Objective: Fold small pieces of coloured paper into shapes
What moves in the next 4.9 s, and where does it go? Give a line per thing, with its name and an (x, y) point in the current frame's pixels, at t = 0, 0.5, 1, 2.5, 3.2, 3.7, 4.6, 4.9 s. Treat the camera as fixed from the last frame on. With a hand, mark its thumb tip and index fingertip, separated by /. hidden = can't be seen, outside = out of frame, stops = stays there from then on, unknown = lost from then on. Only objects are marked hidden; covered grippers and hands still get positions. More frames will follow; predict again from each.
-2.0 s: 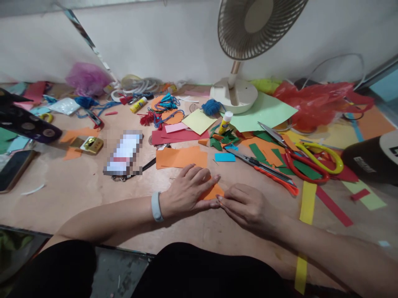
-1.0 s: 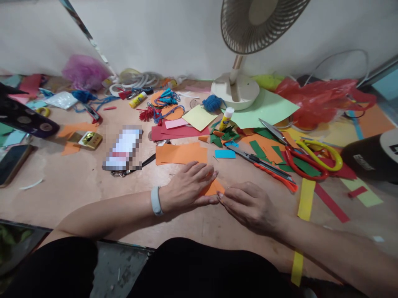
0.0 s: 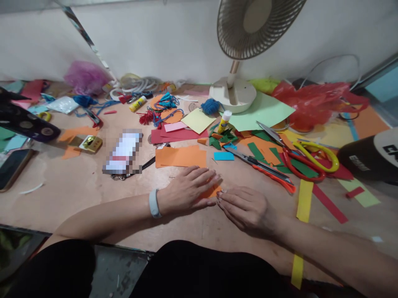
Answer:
small folded orange paper: (213, 191) (217, 190) (217, 191) (217, 191) (217, 189) (216, 180) (209, 189) (208, 187)
left hand: (216, 206)/(220, 180) (216, 221)/(214, 196) (215, 221)/(215, 196) (214, 220)/(214, 197) (214, 221)/(217, 195) (209, 200)/(216, 188) (218, 178)/(194, 186) (211, 176)/(188, 185)
right hand: (224, 204)/(217, 204) (227, 212)/(221, 210) (219, 184)/(217, 162) (223, 188)/(215, 185) (239, 205)/(229, 200) (232, 187)/(223, 184) (222, 231)/(211, 196) (223, 229)/(211, 196)

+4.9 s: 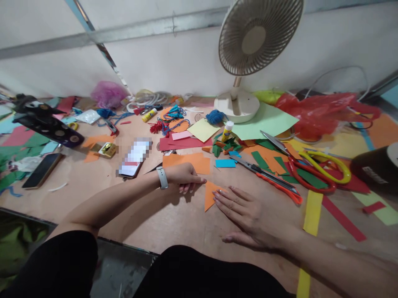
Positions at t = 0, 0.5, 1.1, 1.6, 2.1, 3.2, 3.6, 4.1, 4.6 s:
small folded orange paper: (211, 194) (211, 196) (220, 189) (218, 186) (218, 183) (225, 186) stops
left hand: (213, 182)/(192, 190) (210, 180)/(196, 192) (213, 206)/(220, 187) (212, 209)/(213, 192) (213, 211)/(216, 195) (212, 215)/(221, 197) (214, 222)/(225, 196) (216, 247)/(230, 201) (211, 233)/(226, 203)
right hand: (225, 237)/(214, 202) (228, 229)/(214, 201) (221, 207)/(218, 199) (228, 204)/(219, 196) (232, 201)/(225, 194) (236, 194)/(227, 191) (234, 198)/(227, 195) (232, 186)/(232, 189) (229, 184)/(231, 186)

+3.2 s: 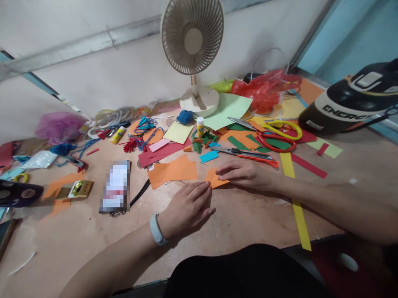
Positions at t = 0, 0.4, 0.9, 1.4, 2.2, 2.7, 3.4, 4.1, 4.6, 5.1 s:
left hand: (214, 210)/(216, 190) (218, 216)/(219, 187) (228, 239)/(225, 189) (219, 228)/(222, 193) (221, 227)/(224, 196) (221, 232)/(224, 195) (231, 233)/(229, 188) (231, 229)/(230, 188) stops
right hand: (228, 181)/(218, 181) (227, 185)/(220, 186) (221, 175)/(223, 178) (218, 175)/(221, 176) (217, 171)/(219, 174) (218, 171)/(218, 173) (218, 170)/(218, 173) (218, 169)/(220, 170) (218, 166)/(220, 170) (217, 165)/(220, 166)

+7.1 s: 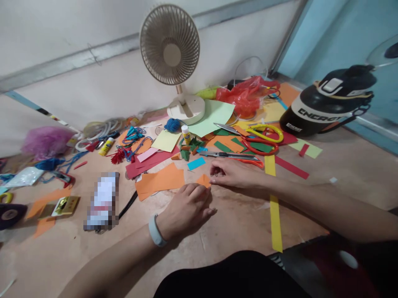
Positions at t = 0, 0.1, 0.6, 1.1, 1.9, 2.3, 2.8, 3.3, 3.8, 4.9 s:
small folded orange paper: (205, 181) (204, 182) (203, 185) (204, 184) (203, 185) (204, 189) (203, 189) (203, 203) (200, 194) (198, 191)
left hand: (216, 211)/(210, 201) (215, 211)/(210, 202) (211, 225)/(206, 212) (213, 227)/(208, 211) (213, 230)/(207, 213) (206, 227)/(207, 208) (198, 204)/(200, 190) (196, 206)/(200, 199) (193, 192)/(196, 188) (200, 209)/(201, 196)
right hand: (210, 179)/(213, 177) (210, 179)/(213, 177) (211, 179)/(213, 178) (210, 185)/(213, 178) (209, 184)/(214, 178) (207, 178)/(207, 174) (206, 181)/(211, 183) (209, 205)/(203, 197) (212, 195)/(205, 199) (206, 190)/(203, 192)

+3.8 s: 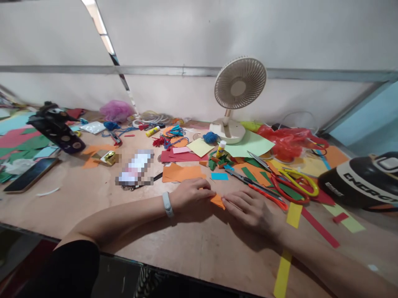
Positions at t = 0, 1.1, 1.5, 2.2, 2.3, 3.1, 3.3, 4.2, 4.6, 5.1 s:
left hand: (211, 197)/(214, 195) (211, 214)/(215, 204) (211, 214)/(215, 206) (210, 214)/(216, 205) (210, 213)/(216, 204) (210, 214)/(215, 208) (211, 215)/(219, 205) (213, 218)/(219, 206) stops
right hand: (231, 206)/(222, 206) (224, 200)/(220, 202) (224, 201)/(221, 201) (224, 203)/(222, 202) (224, 202)/(222, 202) (220, 195)/(221, 194) (220, 195)/(220, 194) (224, 195)/(216, 190) stops

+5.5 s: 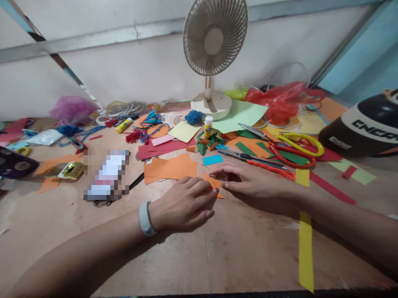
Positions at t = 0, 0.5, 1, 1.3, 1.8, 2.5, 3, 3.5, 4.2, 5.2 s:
small folded orange paper: (215, 185) (218, 190) (216, 191) (212, 189) (213, 193) (213, 194) (213, 193) (212, 196) stops
left hand: (214, 215)/(218, 197) (213, 210)/(219, 197) (209, 198)/(213, 192) (210, 199)/(209, 195) (209, 198)/(211, 196) (218, 219)/(210, 200) (218, 218)/(211, 199) (218, 218)/(211, 199) (217, 217)/(210, 201) (217, 216)/(214, 197)
right hand: (225, 183)/(208, 175) (225, 180)/(225, 182) (221, 188)/(217, 183) (225, 182)/(225, 181) (220, 186)/(216, 177) (218, 188)/(215, 180) (217, 189)/(213, 182) (222, 192)/(214, 193) (223, 195)/(220, 199) (212, 189)/(228, 195)

